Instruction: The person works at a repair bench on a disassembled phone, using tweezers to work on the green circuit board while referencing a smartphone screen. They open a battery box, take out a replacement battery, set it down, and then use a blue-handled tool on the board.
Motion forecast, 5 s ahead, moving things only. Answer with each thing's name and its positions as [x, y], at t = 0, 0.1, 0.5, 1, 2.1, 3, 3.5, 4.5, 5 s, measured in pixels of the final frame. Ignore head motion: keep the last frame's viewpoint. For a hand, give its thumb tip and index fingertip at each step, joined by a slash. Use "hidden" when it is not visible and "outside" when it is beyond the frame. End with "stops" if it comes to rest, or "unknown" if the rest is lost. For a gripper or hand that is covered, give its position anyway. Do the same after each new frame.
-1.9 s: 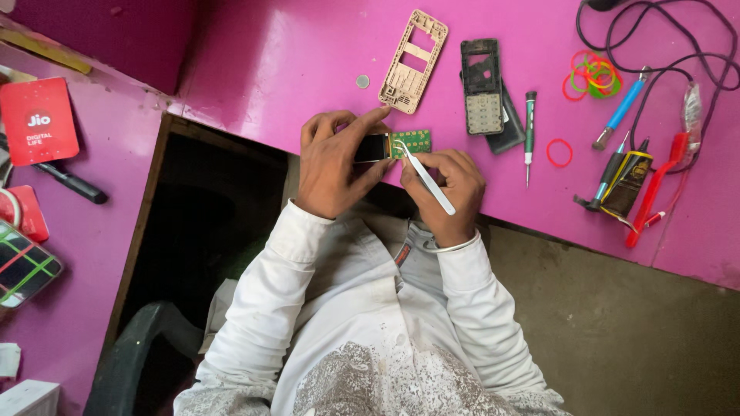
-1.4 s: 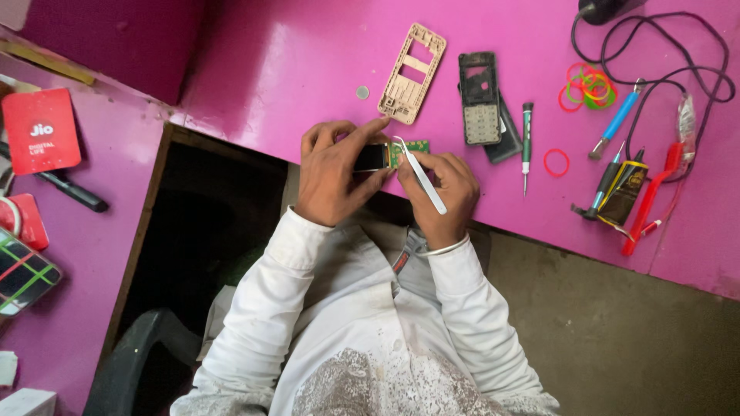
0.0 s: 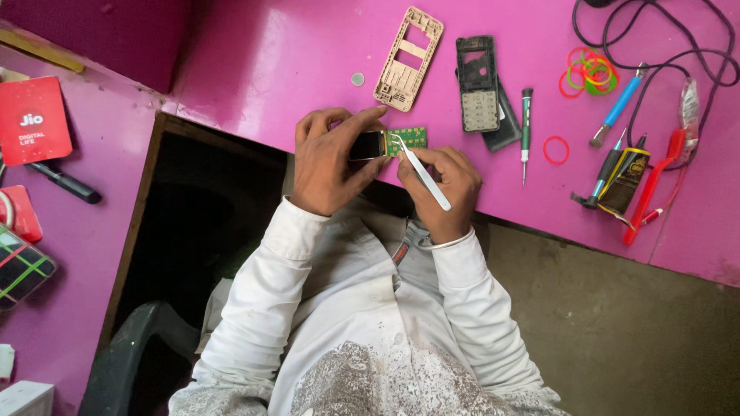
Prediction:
curved silver tweezers: [422, 172] [427, 177] [426, 182] [426, 184] [436, 186] [435, 183] [433, 186] [438, 180] [440, 180]
left hand: [384, 163]/[381, 106] [383, 162]/[380, 105] [382, 163]/[381, 107] [385, 161]/[382, 105] [389, 161]/[393, 104] [388, 161]/[393, 110] stops
right hand: [404, 160]/[413, 154] [406, 164]/[415, 158] [405, 170]/[412, 163] [406, 170]/[413, 164] [419, 178]/[421, 161] [418, 175]/[420, 160] [417, 177]/[419, 162] [424, 168]/[427, 153] [424, 170]/[427, 155]

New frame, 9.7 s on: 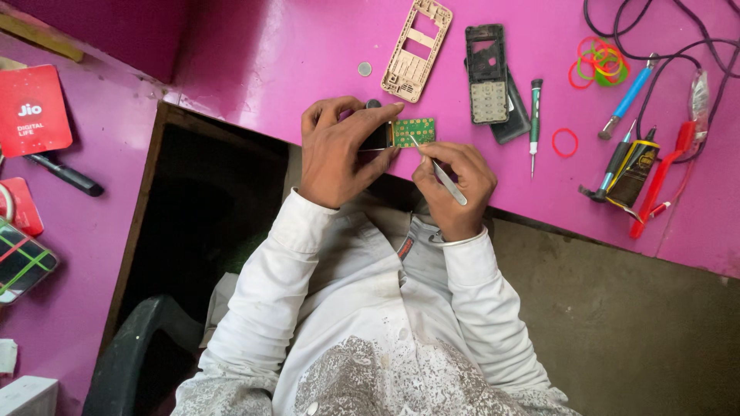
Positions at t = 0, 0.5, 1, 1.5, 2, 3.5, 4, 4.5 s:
curved silver tweezers: [438, 171] [432, 165] [429, 163] [423, 167] [417, 168] [421, 187] stops
green circuit board with screen: [394, 134] [394, 134] [393, 135] [388, 138] [380, 138] [384, 135] stops
left hand: [393, 155]/[398, 106] [393, 153]/[399, 105] [392, 154]/[399, 104] [387, 157]/[393, 107] [378, 159]/[381, 111] [386, 151]/[384, 106] stops
right hand: [424, 159]/[425, 145] [420, 155]/[424, 140] [415, 152]/[420, 138] [408, 156]/[414, 144] [403, 154]/[411, 141] [408, 169]/[422, 162] stops

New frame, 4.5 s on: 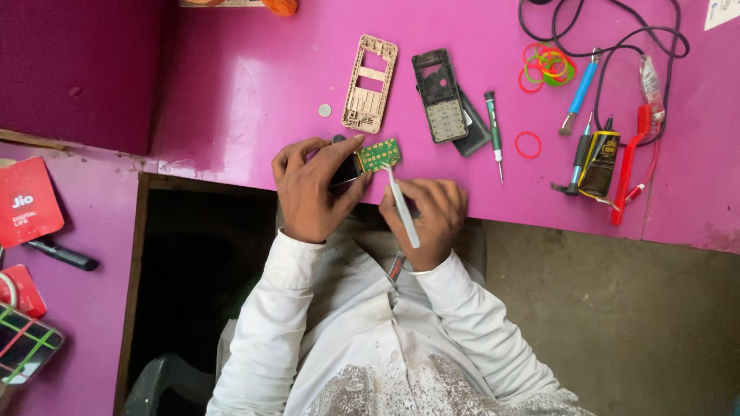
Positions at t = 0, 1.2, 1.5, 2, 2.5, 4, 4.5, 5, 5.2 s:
curved silver tweezers: [401, 206] [405, 204] [415, 201] [418, 198] [420, 199] [426, 198] [423, 200] stops
left hand: [368, 177]/[358, 135] [367, 179]/[360, 138] [368, 175]/[359, 137] [368, 174]/[359, 137] [369, 176]/[360, 137] outside unknown
right hand: [389, 190]/[398, 184] [391, 192]/[401, 181] [401, 186]/[411, 180] [406, 182]/[417, 174] [410, 182]/[421, 175] [415, 181]/[426, 175] [412, 183]/[422, 176] stops

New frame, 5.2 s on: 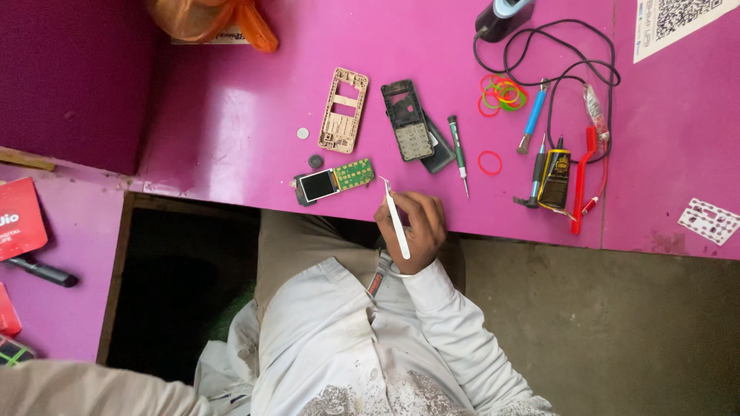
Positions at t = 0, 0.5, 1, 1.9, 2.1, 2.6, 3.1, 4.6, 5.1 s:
curved silver tweezers: [395, 217] [399, 219] [384, 240] [429, 213] [429, 215] [427, 216] stops
smartphone in dark case: hidden [131, 148] [197, 174] [190, 172] [174, 170] [45, 239] hidden [219, 126] [219, 126]
left hand: outside outside/[67, 85] [92, 148]/[137, 98] [102, 165]/[123, 108] [84, 175]/[95, 114] outside unknown
right hand: [386, 202]/[396, 195] [383, 210]/[394, 192] [369, 241]/[360, 204] [413, 199]/[415, 188] [412, 199]/[414, 189] [409, 202]/[411, 191] [409, 202]/[411, 193] [407, 201]/[412, 195] [403, 203]/[410, 198]

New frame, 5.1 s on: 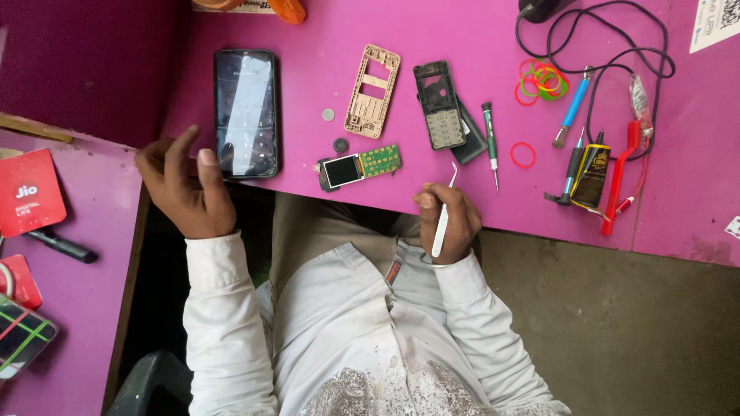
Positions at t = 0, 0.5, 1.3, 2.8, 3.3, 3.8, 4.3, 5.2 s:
curved silver tweezers: [444, 211] [443, 212] [445, 213] [444, 211] [444, 211] [444, 213] [438, 203] [417, 168]
left hand: [210, 147]/[195, 125] [294, 166]/[215, 119] [302, 165]/[274, 139] [282, 138]/[229, 105] [282, 139]/[194, 90] [289, 143]/[226, 102] [375, 179]/[365, 145] [378, 178]/[364, 148]
right hand: [424, 193]/[432, 187] [422, 195]/[431, 189] [426, 205]/[433, 178] [426, 202]/[433, 178] [424, 201]/[433, 178] [427, 207]/[435, 178] [416, 188]/[426, 168] [396, 159]/[403, 147]

